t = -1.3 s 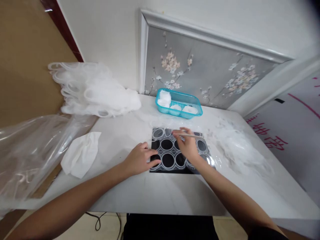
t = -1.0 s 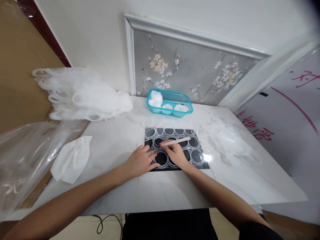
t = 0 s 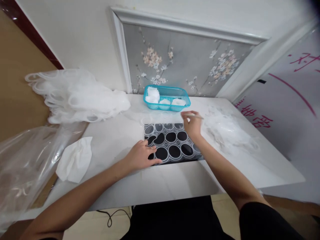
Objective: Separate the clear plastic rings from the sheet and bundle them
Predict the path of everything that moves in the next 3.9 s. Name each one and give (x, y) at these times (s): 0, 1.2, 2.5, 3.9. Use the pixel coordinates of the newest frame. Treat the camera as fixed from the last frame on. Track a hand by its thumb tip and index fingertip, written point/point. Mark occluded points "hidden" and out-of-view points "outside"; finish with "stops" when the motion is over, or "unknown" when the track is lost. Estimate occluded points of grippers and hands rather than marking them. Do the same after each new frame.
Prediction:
white craft knife: (194, 116) (207, 116) (193, 127) (201, 130)
clear plastic sheet of die-cut rings: (170, 141) (173, 139) (171, 133) (172, 134)
left hand: (161, 160)/(157, 151) (172, 162)/(168, 145) (177, 144)/(178, 138) (192, 145)/(190, 136)
right hand: (184, 114)/(180, 115) (193, 115)/(188, 119) (183, 131)/(180, 132) (195, 131)/(191, 135)

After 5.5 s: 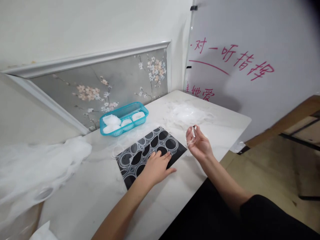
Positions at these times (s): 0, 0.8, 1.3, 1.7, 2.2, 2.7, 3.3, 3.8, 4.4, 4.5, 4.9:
white craft knife: (193, 131) (183, 142) (207, 110) (187, 137) (177, 149) (179, 154) (197, 124) (190, 140) (172, 154) (171, 154) (171, 157)
clear plastic sheet of die-cut rings: (147, 152) (144, 155) (146, 154) (148, 159) stops
bundle of clear plastic rings: (190, 141) hidden hidden (185, 147) hidden hidden (185, 132) (177, 150) hidden hidden hidden
left hand: (176, 169)/(174, 156) (177, 171)/(172, 156) (179, 173)/(174, 158) (180, 188)/(171, 163) (182, 190)/(172, 163) (178, 180)/(169, 168) (170, 174)/(167, 163) (162, 187)/(160, 180) (163, 186)/(161, 176) stops
right hand: (195, 127)/(192, 130) (173, 147)/(172, 151) (188, 112)/(186, 112) (188, 131)/(190, 131) (168, 156)/(166, 158) (169, 159)/(165, 161) (184, 119)/(184, 120) (183, 135)/(178, 138) (161, 165)/(160, 166) stops

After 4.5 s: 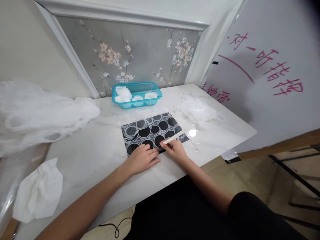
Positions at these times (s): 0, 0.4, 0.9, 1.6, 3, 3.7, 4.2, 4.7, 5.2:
white craft knife: (174, 137) (173, 140) (172, 151) (175, 139) (177, 134) (169, 87) (164, 79) (164, 85) (215, 61)
clear plastic sheet of die-cut rings: (151, 133) (152, 133) (152, 134) (151, 133) (153, 132) (162, 124) stops
bundle of clear plastic rings: hidden hidden (170, 142) hidden hidden (168, 103) (168, 104) (163, 107) (180, 92)
left hand: (160, 161)/(159, 154) (160, 161)/(159, 153) (162, 164)/(160, 152) (156, 153)/(158, 149) (157, 150)/(157, 153) (146, 117)/(144, 108) (151, 88)/(145, 80) (138, 89)/(133, 80) (144, 96)/(115, 67)
right hand: (162, 144)/(160, 145) (161, 145)/(159, 147) (162, 148)/(158, 148) (163, 143)/(161, 144) (168, 134)/(164, 137) (169, 86)/(165, 89) (161, 79)/(166, 76) (159, 82)/(162, 79) (222, 59)/(210, 47)

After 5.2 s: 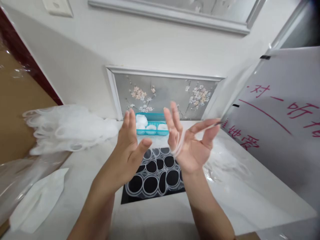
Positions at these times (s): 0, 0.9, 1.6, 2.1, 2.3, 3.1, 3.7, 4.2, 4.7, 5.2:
white craft knife: (211, 125) (190, 161) (162, 166) (157, 171) (156, 172) (157, 175) (157, 184) (158, 153) (170, 178) (168, 181)
bundle of clear plastic rings: (178, 144) hidden hidden (152, 171) (152, 171) (150, 174) (149, 176) (152, 147) hidden hidden
left hand: (148, 138)/(134, 112) (133, 186)/(134, 164) (137, 204)/(139, 197) (140, 214)/(142, 195) (140, 214)/(142, 194) (140, 215)/(140, 192) (138, 215)/(139, 196) (136, 215)/(140, 194) (144, 211)/(144, 197) (146, 216)/(147, 194)
right hand: (220, 124)/(205, 116) (175, 166)/(172, 163) (145, 173)/(146, 173) (142, 185)/(140, 185) (142, 186)/(140, 186) (142, 188)/(139, 188) (142, 189)/(138, 190) (148, 150)/(143, 150) (153, 179)/(150, 179) (152, 188)/(150, 188)

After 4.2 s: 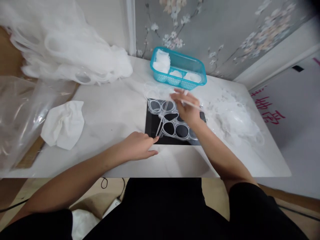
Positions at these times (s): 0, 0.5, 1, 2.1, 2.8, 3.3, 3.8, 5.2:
white craft knife: (190, 104) (198, 132) (191, 133) (186, 137) (318, 57) (309, 54) (290, 56) hidden
clear plastic sheet of die-cut rings: (174, 120) (175, 121) (175, 120) (175, 120) (199, 123) stops
bundle of clear plastic rings: (184, 95) hidden hidden (180, 122) (253, 70) (259, 79) (240, 85) (237, 88)
left hand: (157, 152)/(158, 138) (166, 151)/(163, 141) (166, 154)/(164, 139) (167, 156)/(166, 140) (198, 91)/(191, 86) (254, 54)/(235, 44) (232, 67)/(212, 62) (219, 100)/(263, 64)
right hand: (177, 99)/(171, 98) (178, 129)/(173, 128) (174, 136)/(170, 135) (176, 129)/(169, 127) (284, 45)/(271, 44) (290, 42)/(273, 42) (270, 48)/(248, 53) outside/(246, 32)

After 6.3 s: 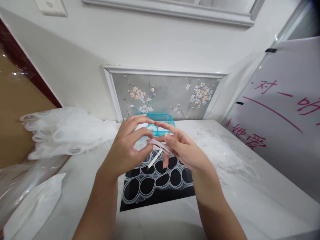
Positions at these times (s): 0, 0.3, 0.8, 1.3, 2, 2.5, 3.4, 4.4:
bundle of clear plastic rings: (159, 144) (153, 140) (154, 140) (154, 143) (152, 143) (149, 137) (156, 147) (155, 148)
left hand: (149, 141)/(153, 142) (146, 139)/(147, 139) (151, 136)/(153, 137) (152, 138)/(158, 138) (149, 137)/(156, 138) (142, 129)/(146, 126) (162, 153)/(154, 125) (161, 159)/(153, 120)
right hand: (164, 135)/(153, 123) (159, 143)/(155, 122) (160, 139)/(156, 124) (155, 146)/(150, 124) (154, 148)/(150, 123) (158, 141)/(155, 119) (155, 140)/(167, 133) (146, 149)/(144, 143)

